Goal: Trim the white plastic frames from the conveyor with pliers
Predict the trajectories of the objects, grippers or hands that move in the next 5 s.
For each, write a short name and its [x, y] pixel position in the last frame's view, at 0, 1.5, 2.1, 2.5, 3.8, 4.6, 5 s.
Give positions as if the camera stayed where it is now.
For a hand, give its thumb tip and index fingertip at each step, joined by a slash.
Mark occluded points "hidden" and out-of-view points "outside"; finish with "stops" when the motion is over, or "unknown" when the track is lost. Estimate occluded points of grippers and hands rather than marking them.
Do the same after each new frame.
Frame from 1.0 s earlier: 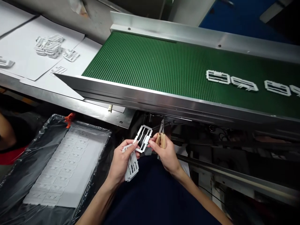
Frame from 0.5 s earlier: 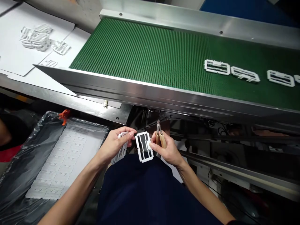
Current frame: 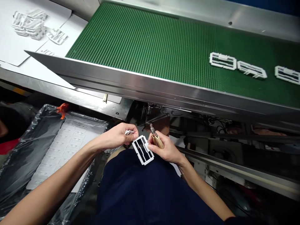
wooden-handled cutting pliers: [156, 137] [157, 157] [159, 157] [171, 147] [163, 141] [149, 139] [157, 138]
stack of white plastic frames: [128, 133] [128, 158] [134, 159] [136, 160] [130, 163] [132, 150] [125, 150]
white plastic frame: [143, 150] [137, 174] [141, 177] [143, 169] [136, 158] hidden hidden
left hand: [140, 137]/[136, 140] [135, 155]/[135, 162] [138, 159]/[139, 164] [151, 170]/[149, 157] [136, 139]/[148, 146] [140, 129]/[137, 132] [133, 131]/[135, 130]
right hand: [149, 146]/[151, 144] [169, 161]/[165, 158] [173, 159]/[169, 160] [175, 151]/[179, 153] [163, 147]/[166, 148] [139, 149]/[144, 143] [157, 136]/[149, 141]

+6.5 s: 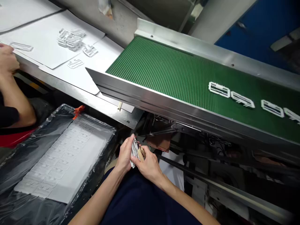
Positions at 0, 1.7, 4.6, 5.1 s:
wooden-handled cutting pliers: [140, 152] [132, 109] hidden hidden
stack of white plastic frames: [135, 152] [83, 143] hidden hidden
left hand: [134, 135]/[137, 137] [92, 135]/[92, 135] unknown
right hand: [133, 157]/[137, 150] [90, 130]/[92, 128] unknown

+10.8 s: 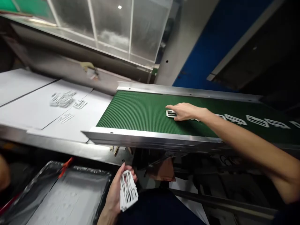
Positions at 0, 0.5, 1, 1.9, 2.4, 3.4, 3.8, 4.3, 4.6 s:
wooden-handled cutting pliers: [116, 150] [116, 150] [116, 150] [116, 150] [116, 150] [119, 150] [121, 153] [124, 204] [122, 213]
stack of white plastic frames: [128, 190] [115, 222] outside outside [98, 217] outside outside outside outside
white plastic frame: [172, 114] [132, 189] [120, 196] [124, 189] [121, 203] outside outside outside outside
left hand: [128, 167]/[130, 169] [122, 185]/[127, 180] [110, 196]/[112, 196] [112, 194]/[111, 199] [112, 200]/[114, 206] outside outside outside [116, 223]/outside
right hand: [176, 118]/[166, 108] [136, 203]/[124, 187] [135, 212]/[131, 176] [135, 197]/[130, 179] [131, 215]/[126, 195] [115, 157]/[124, 144] [122, 154]/[125, 153] [147, 190]/[136, 190] [146, 196]/[134, 194]

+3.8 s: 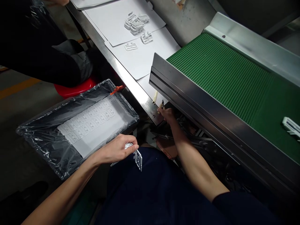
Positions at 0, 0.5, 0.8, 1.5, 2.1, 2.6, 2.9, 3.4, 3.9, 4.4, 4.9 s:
wooden-handled cutting pliers: [162, 106] [164, 144] [161, 148] [161, 152] [166, 142] [167, 146] [168, 146] [166, 147] [169, 135] [163, 106] [163, 105]
stack of white plastic frames: [127, 148] [132, 148] [135, 148] [137, 150] [138, 151] [131, 158] [131, 158] [131, 160] [133, 154] [137, 139] [135, 147]
white plastic frame: [138, 159] [140, 160] [142, 161] [143, 163] [143, 158] [142, 156] [142, 158] [140, 159] [143, 148] [142, 137] [140, 142]
left hand: [139, 146]/[137, 152] [141, 147]/[140, 152] [145, 148]/[142, 154] [147, 150]/[143, 155] [150, 159]/[148, 149] [141, 146]/[149, 141] [140, 148]/[150, 143] [140, 149]/[149, 147] [140, 137]/[147, 133] [149, 143]/[143, 130] [146, 147]/[140, 134]
right hand: [159, 109]/[161, 110] [175, 151]/[165, 142] [172, 154]/[162, 144] [171, 154]/[165, 146] [170, 148]/[166, 144] [171, 154]/[164, 141] [171, 153]/[164, 142] [170, 152]/[165, 144] [165, 141]/[164, 140] [159, 107]/[164, 107] [153, 97]/[155, 98]

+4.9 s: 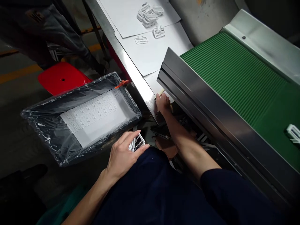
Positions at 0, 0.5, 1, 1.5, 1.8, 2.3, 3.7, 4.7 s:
cream-handled trimming knife: [161, 94] [157, 94] [160, 127] [152, 145] [155, 153] [155, 154] [157, 158] [159, 141]
stack of white plastic frames: [135, 144] [129, 158] [134, 151] [132, 152] [136, 148] [137, 149] [139, 155] [139, 155]
white plastic frame: [142, 139] [137, 153] [138, 151] [140, 148] [140, 147] [142, 148] [144, 155] hidden
left hand: [147, 146]/[142, 132] [140, 147]/[140, 138] [139, 138]/[144, 134] [144, 144]/[144, 138] [146, 153]/[147, 141] [147, 153]/[149, 141] [149, 157]/[150, 147] [148, 164]/[149, 151]
right hand: [158, 95]/[160, 96] [154, 97]/[156, 96] [160, 134]/[154, 136] [159, 150]/[155, 154] [159, 155]/[154, 159] [160, 156]/[155, 162] [161, 161]/[157, 164] [147, 147]/[148, 151]

